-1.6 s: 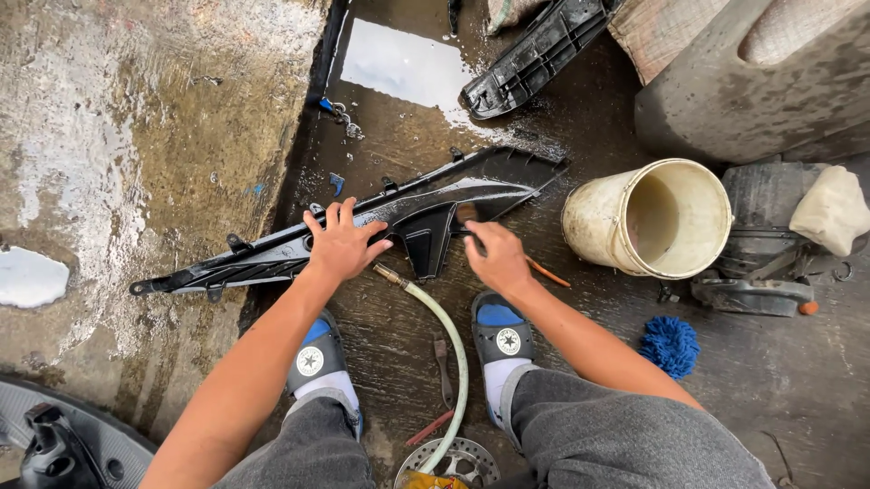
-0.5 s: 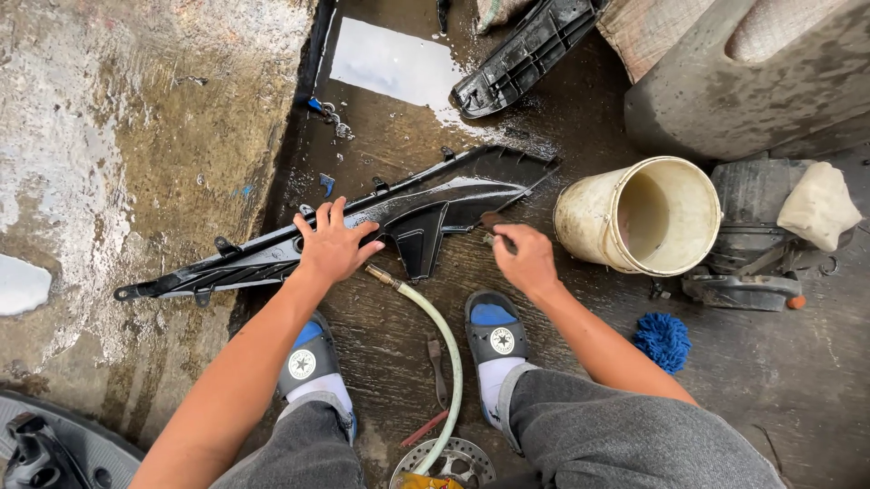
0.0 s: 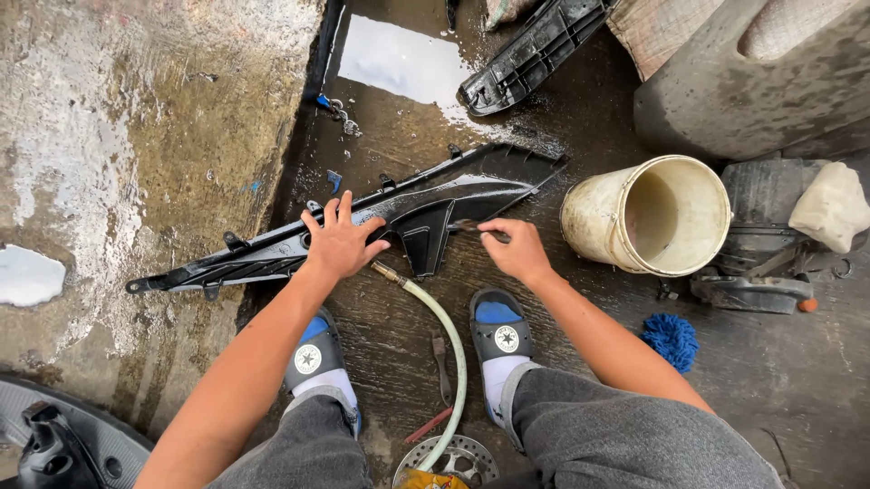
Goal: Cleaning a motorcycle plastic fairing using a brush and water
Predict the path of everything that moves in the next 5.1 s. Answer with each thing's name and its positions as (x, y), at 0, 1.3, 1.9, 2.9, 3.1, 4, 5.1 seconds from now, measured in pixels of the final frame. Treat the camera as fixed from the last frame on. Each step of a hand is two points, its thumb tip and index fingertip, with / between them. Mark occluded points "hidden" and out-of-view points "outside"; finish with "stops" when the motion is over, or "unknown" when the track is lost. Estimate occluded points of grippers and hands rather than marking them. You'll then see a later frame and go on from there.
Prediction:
long black plastic fairing: (386, 215) (355, 219) stops
small dark-handled paintbrush: (478, 228) (513, 198) (536, 187) (530, 185) (527, 186) (505, 187) (498, 187)
left hand: (384, 241)/(378, 225) (340, 258)/(320, 201) (336, 263)/(323, 210) (332, 253)/(352, 226) stops
right hand: (486, 241)/(479, 231) (509, 212)/(507, 201) (531, 199)/(534, 185) (525, 198)/(528, 185) (525, 196)/(527, 183) (500, 197)/(503, 187) (502, 200)/(498, 187)

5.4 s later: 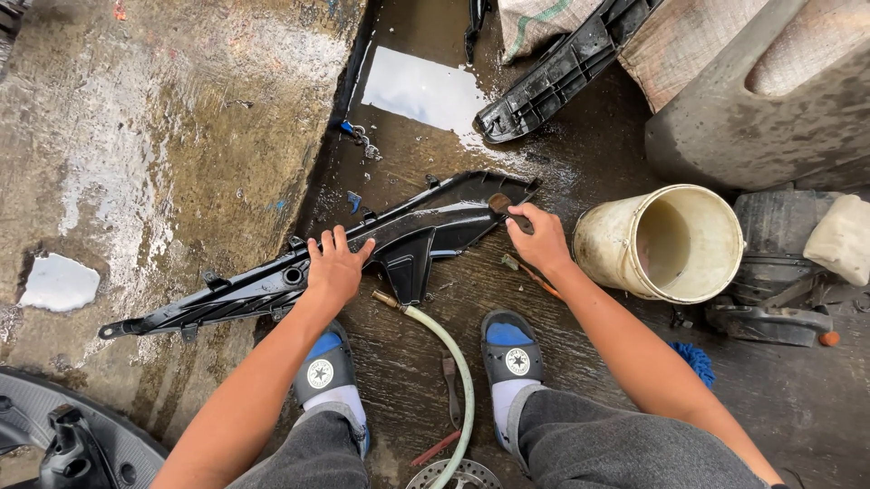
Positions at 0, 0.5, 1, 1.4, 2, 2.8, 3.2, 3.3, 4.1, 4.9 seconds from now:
long black plastic fairing: (375, 235) (376, 237) (377, 248) (376, 248) (375, 250) (380, 248) (380, 248) (379, 249) (381, 253) (377, 256)
small dark-handled paintbrush: (511, 212) (507, 211) (511, 219) (501, 218) (487, 218) (493, 209) (495, 207) (504, 211) (490, 227) (486, 209)
left hand: (349, 267)/(368, 244) (349, 267)/(369, 245) (346, 282)/(370, 254) (347, 283)/(370, 255) (344, 282)/(369, 256) (350, 286)/(373, 258) (352, 288)/(372, 257) (350, 289)/(372, 258) (358, 290)/(375, 257) (381, 286)/(366, 252)
right hand: (508, 226)/(509, 212) (506, 224)/(507, 209) (512, 229)/(509, 218) (503, 235)/(500, 225) (488, 237)/(489, 232) (494, 229)/(490, 224) (496, 231)/(492, 228) (503, 231)/(502, 227) (494, 249)/(489, 229) (481, 218)/(486, 206)

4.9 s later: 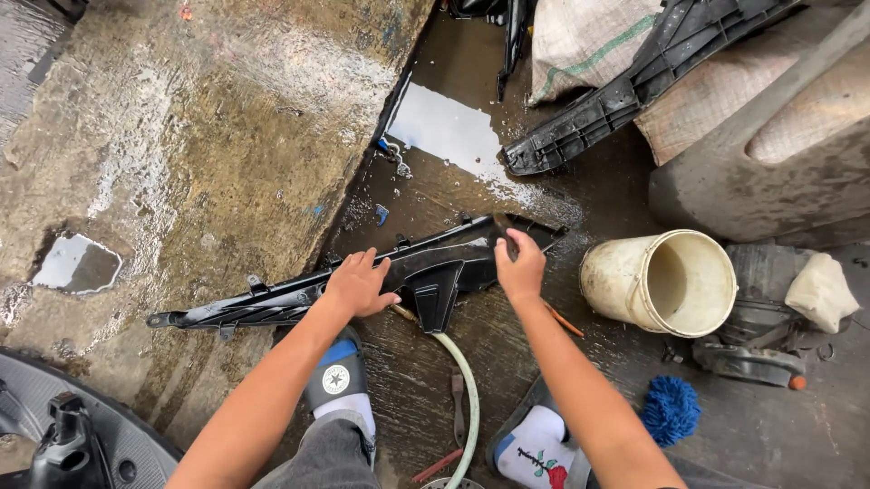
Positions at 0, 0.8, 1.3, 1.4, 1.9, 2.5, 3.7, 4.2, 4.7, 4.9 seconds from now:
small dark-handled paintbrush: (506, 234) (468, 242) (470, 240) (466, 241) (448, 252) (428, 260) (405, 269) (419, 266) (451, 254) (481, 245)
right hand: (500, 241)/(506, 231) (463, 254)/(464, 242) (468, 249)/(469, 238) (464, 251)/(465, 240) (445, 260)/(445, 249) (428, 271)/(428, 258) (407, 281)/(402, 270) (419, 282)/(417, 269) (449, 268)/(448, 256) (478, 257)/(480, 243)

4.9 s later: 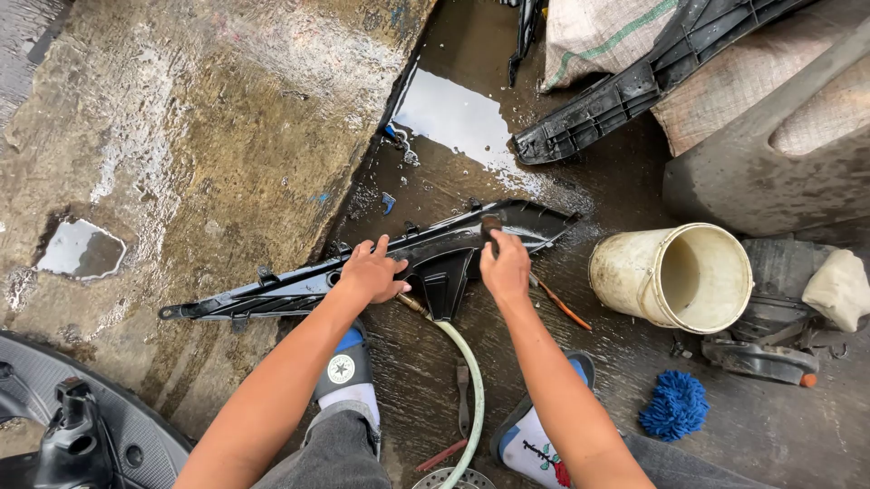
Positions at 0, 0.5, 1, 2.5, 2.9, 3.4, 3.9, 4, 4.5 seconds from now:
long black plastic fairing: (406, 254) (406, 253) (407, 255) (397, 222) stops
small dark-handled paintbrush: (492, 235) (480, 237) (469, 249) (501, 224) (487, 224) (457, 238) (458, 234) (455, 232) (470, 216)
left hand: (407, 286)/(402, 263) (408, 286)/(402, 264) (409, 286)/(404, 263) (388, 265)/(381, 196) stops
right hand: (489, 247)/(491, 233) (478, 249)/(477, 238) (471, 259)/(465, 247) (493, 235)/(496, 225) (480, 241)/(480, 229) (452, 255)/(451, 248) (455, 247)/(454, 238) (451, 248)/(449, 239) (468, 231)/(465, 223)

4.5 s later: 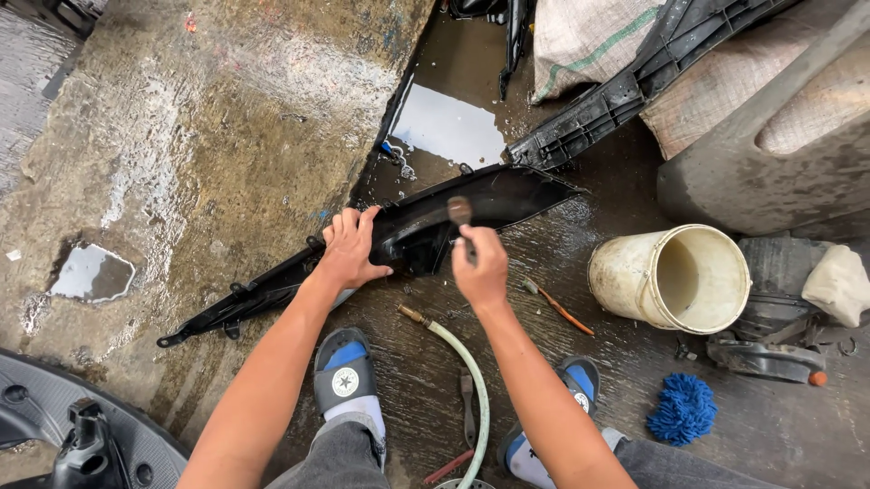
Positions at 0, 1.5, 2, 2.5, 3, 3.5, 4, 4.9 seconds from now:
long black plastic fairing: (393, 231) (392, 231) (391, 232) (393, 233) (391, 237) (383, 236) (386, 239) (366, 239)
small dark-handled paintbrush: (464, 224) (516, 221) (505, 223) (494, 227) (420, 244) (400, 247) (374, 260) (378, 245)
left hand: (388, 274)/(376, 207) (386, 275)/(375, 208) (387, 274)/(375, 208) (387, 276)/(375, 210) (389, 278)/(375, 210) (386, 277)/(370, 211) (380, 269)/(369, 221) (369, 272)/(349, 230)
right hand: (462, 238)/(459, 231) (508, 235)/(509, 225) (498, 236)/(499, 227) (488, 242)/(491, 233) (416, 264)/(416, 254) (400, 261)/(397, 251) (371, 276)/(367, 265) (377, 262)/(378, 249)

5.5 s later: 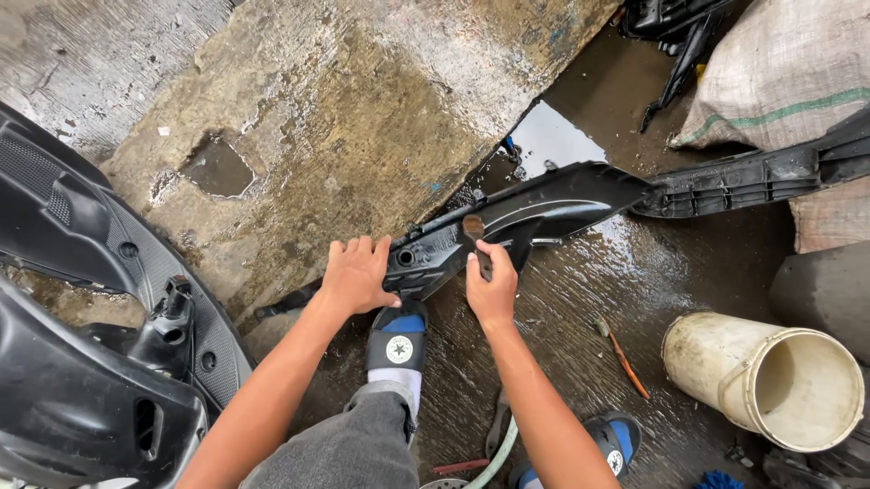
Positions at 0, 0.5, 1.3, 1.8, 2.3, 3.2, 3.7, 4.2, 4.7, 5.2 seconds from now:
long black plastic fairing: (469, 235) (473, 218) stops
small dark-handled paintbrush: (478, 239) (468, 228) (425, 235) (428, 231) (432, 229) (433, 232) (428, 239) (451, 237) (483, 226) (444, 242)
left hand: (399, 305)/(385, 239) (384, 262)/(389, 215) (381, 259)/(385, 211) (371, 253)/(384, 209) stops
right hand: (472, 256)/(475, 244) (462, 243)/(464, 232) (422, 252)/(419, 240) (428, 247)/(424, 236) (430, 242)/(427, 230) (429, 247)/(427, 235) (428, 258)/(426, 245) (453, 254)/(449, 242) (480, 242)/(480, 228) (444, 256)/(442, 247)

